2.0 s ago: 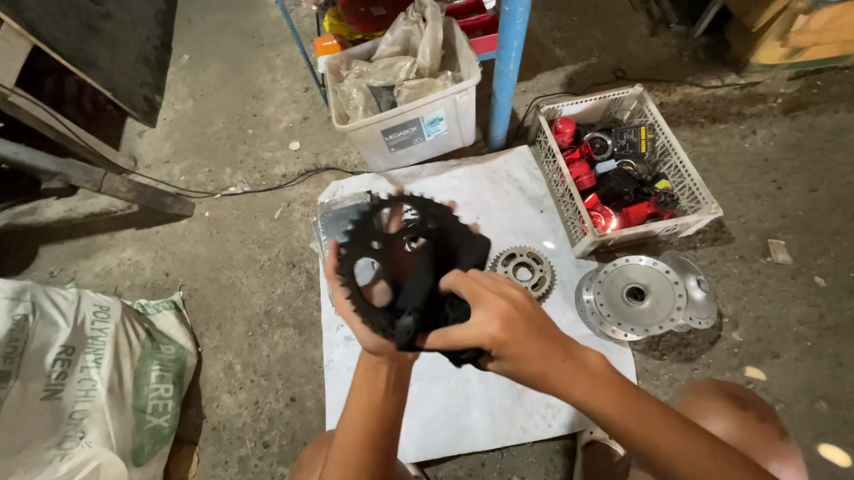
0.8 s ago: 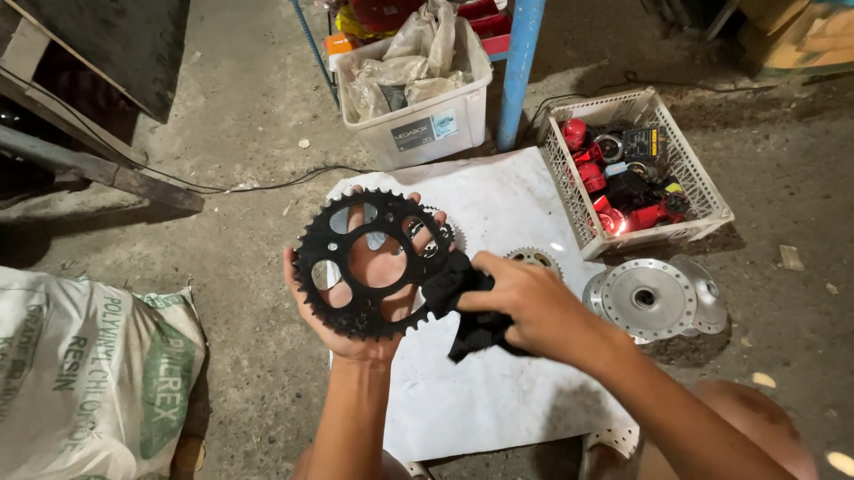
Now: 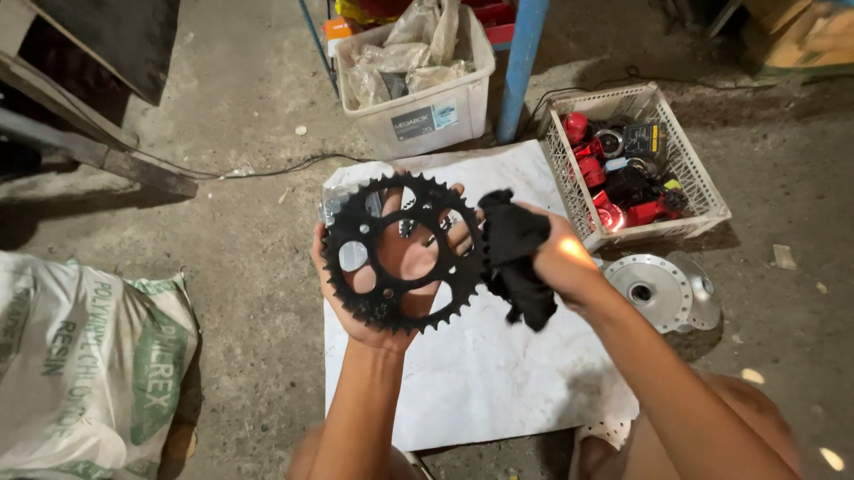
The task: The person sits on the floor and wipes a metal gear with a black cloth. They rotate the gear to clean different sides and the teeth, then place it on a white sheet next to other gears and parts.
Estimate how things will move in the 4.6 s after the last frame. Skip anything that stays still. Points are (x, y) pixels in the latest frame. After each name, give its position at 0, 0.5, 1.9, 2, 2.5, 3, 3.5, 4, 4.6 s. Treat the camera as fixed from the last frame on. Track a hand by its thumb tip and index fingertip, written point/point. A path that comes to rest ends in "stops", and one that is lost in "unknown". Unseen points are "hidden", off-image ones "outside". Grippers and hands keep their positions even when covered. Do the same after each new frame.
black sprocket: (403, 252) (472, 214) (477, 239) (476, 235) (412, 221) stops
black cloth: (516, 256) (521, 249) (516, 269) (516, 283) (518, 299) (534, 299) (532, 300) (535, 304) (540, 270)
silver sprocket: (557, 275) (557, 275) (557, 275) (557, 275) (557, 275) (557, 275) (536, 253) (540, 250) (542, 155)
left hand: (314, 218)/(397, 165) (428, 195)/(428, 200) (470, 264)/(460, 276) (470, 253)/(465, 265) (472, 259)/(469, 269) (503, 275)/(488, 265) (500, 284)/(481, 273) (493, 267)/(482, 267) (423, 176)/(474, 183)
right hand: (504, 251)/(489, 209) (524, 223)/(525, 228) (531, 268)/(535, 245) (531, 281)/(536, 259) (531, 299)/(535, 279) (550, 301)/(558, 283) (543, 295)/(558, 282) (550, 305)/(564, 295) (543, 246)/(539, 241)

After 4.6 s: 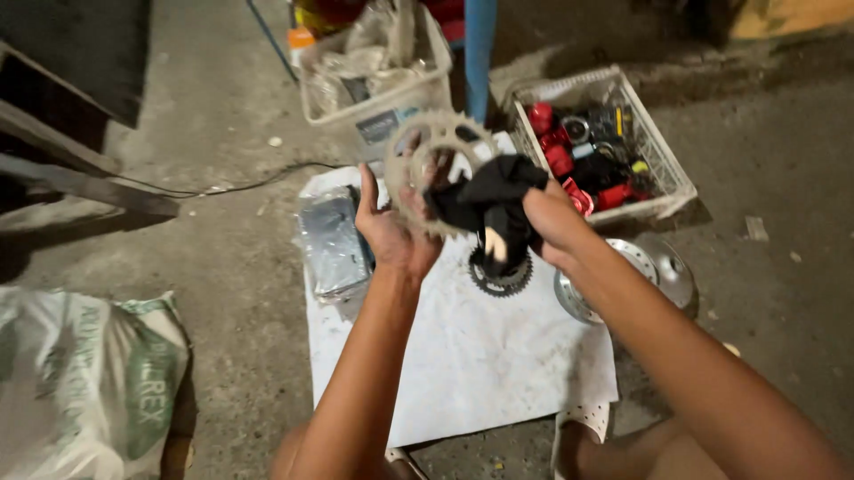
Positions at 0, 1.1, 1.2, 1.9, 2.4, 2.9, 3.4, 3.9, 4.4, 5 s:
black cloth: (494, 204) (441, 204) (389, 278) (374, 195) (378, 197) (372, 220) (368, 247) (359, 278) (357, 258) (365, 237)
left hand: (354, 150)/(407, 140) (281, 275)/(377, 206) (311, 265)/(398, 242) (276, 248)/(340, 190) (315, 249)/(376, 198) (281, 235)/(365, 183) (285, 240)/(364, 189) (301, 247)/(361, 212) (297, 244)/(373, 193) (299, 249)/(374, 191)
right hand: (491, 182)/(487, 174) (431, 222)/(439, 152) (385, 316)/(363, 222) (385, 195)/(365, 170) (383, 200)/(363, 171) (353, 221)/(358, 197) (354, 258)/(360, 226) (379, 295)/(346, 269) (353, 264)/(345, 251) (377, 241)/(362, 227)

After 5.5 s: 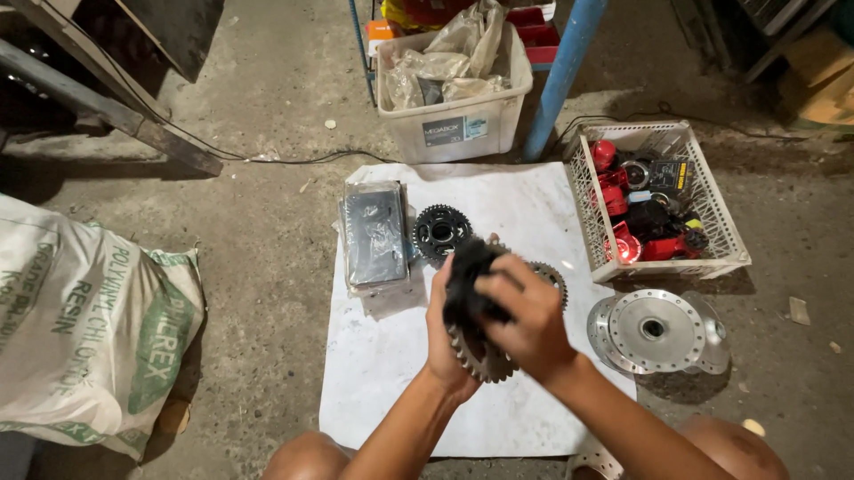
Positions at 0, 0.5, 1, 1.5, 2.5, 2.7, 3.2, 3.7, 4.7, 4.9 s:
black cloth: (474, 287) (624, 222) (526, 272) (492, 288) (514, 339) (524, 353) (551, 347) (524, 345) (549, 337) (560, 348)
silver sprocket: (486, 315) (500, 312) (485, 311) (473, 306) (476, 309) (483, 299) (490, 292) (482, 287) (496, 288) (501, 310)
left hand: (446, 263)/(499, 259) (444, 264)/(510, 232) (435, 269)/(496, 246) (425, 243)/(487, 222) (476, 264)/(488, 232) (498, 271)/(488, 222) (542, 333)/(512, 227) (503, 291)/(460, 209) (482, 257)/(433, 196) (470, 228)/(476, 257)
right hand: (474, 303)/(474, 286) (636, 199)/(653, 158) (505, 286)/(538, 217) (483, 314)/(475, 281) (491, 308)/(472, 288) (512, 293)/(485, 285) (534, 267)/(532, 281) (519, 292)/(508, 299) (534, 280)/(527, 297) (529, 296)/(529, 311)

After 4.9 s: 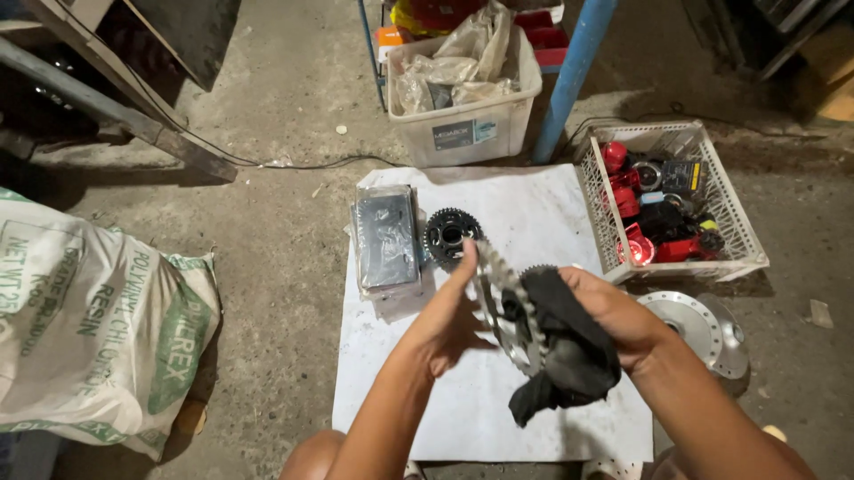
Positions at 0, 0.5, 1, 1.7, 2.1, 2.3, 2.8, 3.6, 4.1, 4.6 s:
black cloth: (566, 344) (541, 341) (516, 311) (516, 347) (554, 379) (552, 370) (580, 267) (537, 266) (556, 288) (595, 255)
silver sprocket: (507, 307) (500, 306) (481, 296) (467, 287) (475, 279) (475, 267) (469, 289) (482, 290) (476, 294) (490, 293)
left hand: (474, 223)/(482, 255) (497, 238)/(496, 261) (486, 242)/(483, 251) (465, 235)/(456, 247) (524, 287)/(446, 206) (519, 297)/(441, 199) (400, 231)/(496, 234) (428, 272)/(498, 251) (416, 272)/(497, 234) (437, 267)/(511, 235)
right hand: (535, 292)/(535, 307) (518, 306)/(501, 302) (504, 311)/(496, 318) (500, 328)/(475, 320) (523, 314)/(506, 322) (531, 305)/(501, 306) (625, 209)/(604, 210) (542, 252)/(534, 224) (549, 274)/(541, 247) (626, 232)/(621, 203)

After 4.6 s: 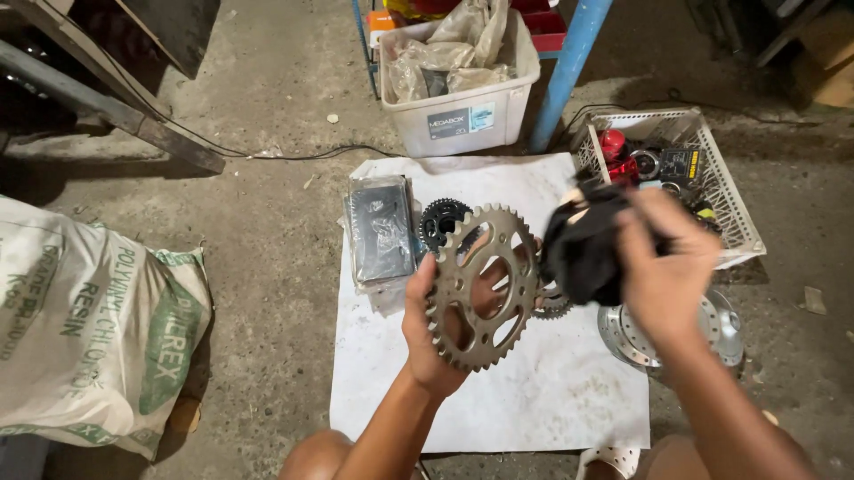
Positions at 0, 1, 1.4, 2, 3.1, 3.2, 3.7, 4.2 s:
black cloth: (588, 247) (530, 271) (512, 308) (547, 319) (525, 322) (532, 324) (507, 349) (500, 336)
silver sprocket: (483, 288) (481, 289) (463, 286) (508, 288) (487, 264) (499, 256) (457, 246) (429, 267)
left hand: (427, 263)/(503, 228) (438, 268)/(502, 226) (422, 282)/(459, 243) (534, 343)/(490, 202) (471, 276)/(478, 199) (505, 310)/(490, 216) (447, 243)/(467, 220) (403, 237)/(422, 222)
right hand: (620, 223)/(614, 193) (535, 266)/(527, 232) (501, 289)/(487, 263) (552, 250)/(522, 244) (499, 261)/(496, 280) (517, 259)/(506, 273) (485, 314)/(474, 328) (478, 321)/(459, 316)

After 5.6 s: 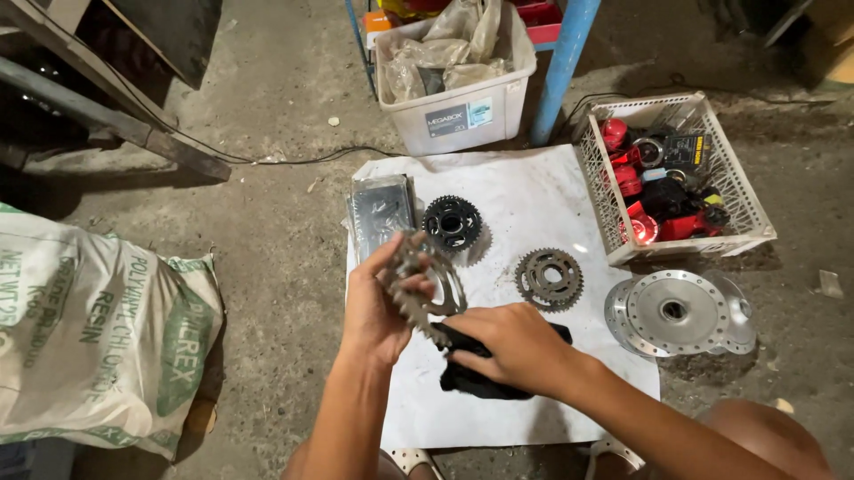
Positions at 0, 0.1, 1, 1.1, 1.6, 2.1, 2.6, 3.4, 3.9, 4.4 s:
black cloth: (496, 363) (493, 358) (555, 332) (547, 318) (549, 228) (458, 268) (476, 248) (533, 206) (552, 205) (546, 227)
silver sprocket: (423, 289) (429, 287) (480, 264) (469, 256) (467, 270) (461, 251) (449, 243) (495, 246) (503, 243) (522, 253)
left hand: (395, 229)/(423, 231) (404, 233)/(428, 244) (400, 232)/(444, 225) (388, 231)/(433, 229) (443, 237)/(470, 259) (429, 257)/(441, 250) (389, 232)/(422, 244) (403, 224)/(472, 207) (415, 224)/(501, 197) (438, 232)/(518, 219)
right hand: (452, 361)/(449, 329) (459, 352)/(453, 330) (568, 240)/(536, 266) (554, 233)/(541, 258) (598, 191)/(584, 176) (469, 328)/(452, 299) (509, 265)/(493, 228) (556, 196)/(558, 168) (566, 195)/(570, 198) (554, 216)/(566, 186)

